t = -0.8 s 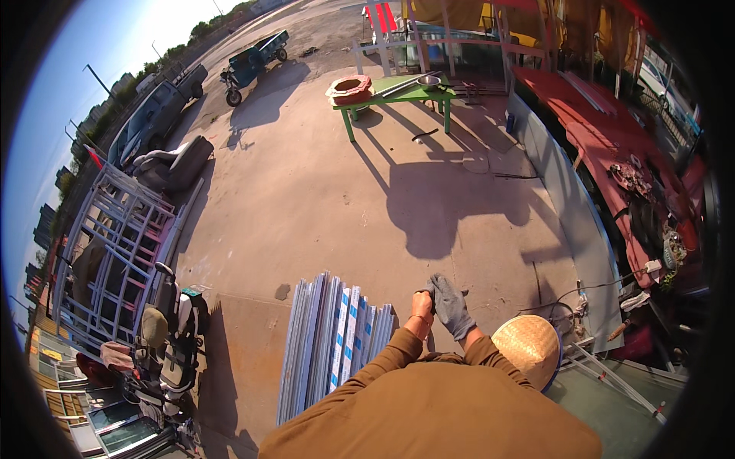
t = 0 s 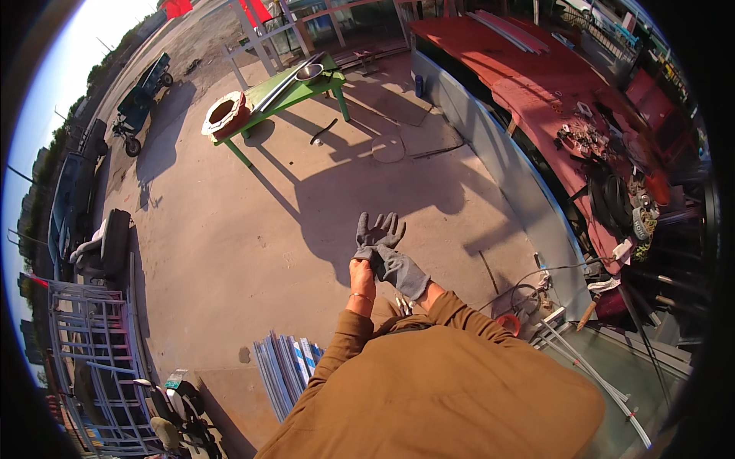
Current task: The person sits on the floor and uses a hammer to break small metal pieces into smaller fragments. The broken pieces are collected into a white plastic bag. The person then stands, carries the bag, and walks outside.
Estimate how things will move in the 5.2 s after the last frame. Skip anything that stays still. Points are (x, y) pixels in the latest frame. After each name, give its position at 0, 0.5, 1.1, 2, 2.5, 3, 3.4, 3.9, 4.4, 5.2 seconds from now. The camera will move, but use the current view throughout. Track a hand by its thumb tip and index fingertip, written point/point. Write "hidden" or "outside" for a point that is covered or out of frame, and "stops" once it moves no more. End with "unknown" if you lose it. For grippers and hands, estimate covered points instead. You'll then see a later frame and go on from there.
grey work glove: (380, 231) (372, 181) (320, 154) (436, 90) (500, 74) (498, 92) (482, 57) (451, 33) (456, 41) (452, 29)
grey work glove: (397, 270) (400, 203) (474, 100) (440, 90) (500, 71) (497, 89) (482, 54) (451, 31) (455, 38) (451, 25)
left hand: (367, 253)/(372, 246) (364, 186)/(368, 185) (326, 157)/(326, 154) (433, 80)/(440, 86) (428, 77)/(431, 84) (429, 58)/(434, 66) (427, 44)/(432, 47) (424, 35)/(426, 36) (406, 29)/(408, 29) (371, 16)/(370, 19)
right hand: (379, 260)/(369, 253) (398, 197)/(386, 192) (476, 106)/(474, 104) (449, 94)/(450, 97) (509, 77)/(506, 76) (507, 88)/(505, 87) (490, 57)/(489, 55) (462, 33)/(461, 31) (468, 33)/(467, 33) (397, 15)/(397, 16)

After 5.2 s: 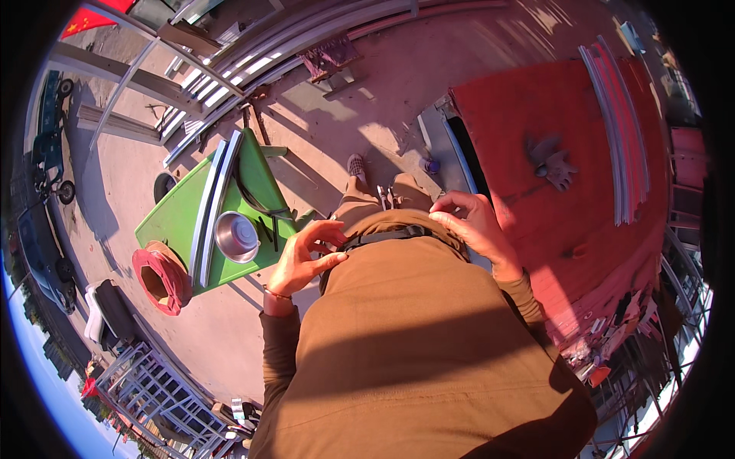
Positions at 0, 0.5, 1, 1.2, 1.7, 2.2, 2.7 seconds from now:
left hand: (347, 256)/(343, 225) (343, 153)/(351, 142) (374, 53)/(373, 55) (378, 25)/(368, 28) (382, 37)/(385, 33) (383, 86)/(387, 92) (401, 107)/(399, 115)
right hand: (436, 216)/(435, 211) (425, 158)/(421, 148) (452, 137)/(454, 119) (418, 127)/(428, 119) (343, 120)/(341, 120) (320, 116)/(317, 127) (327, 138)/(332, 144)

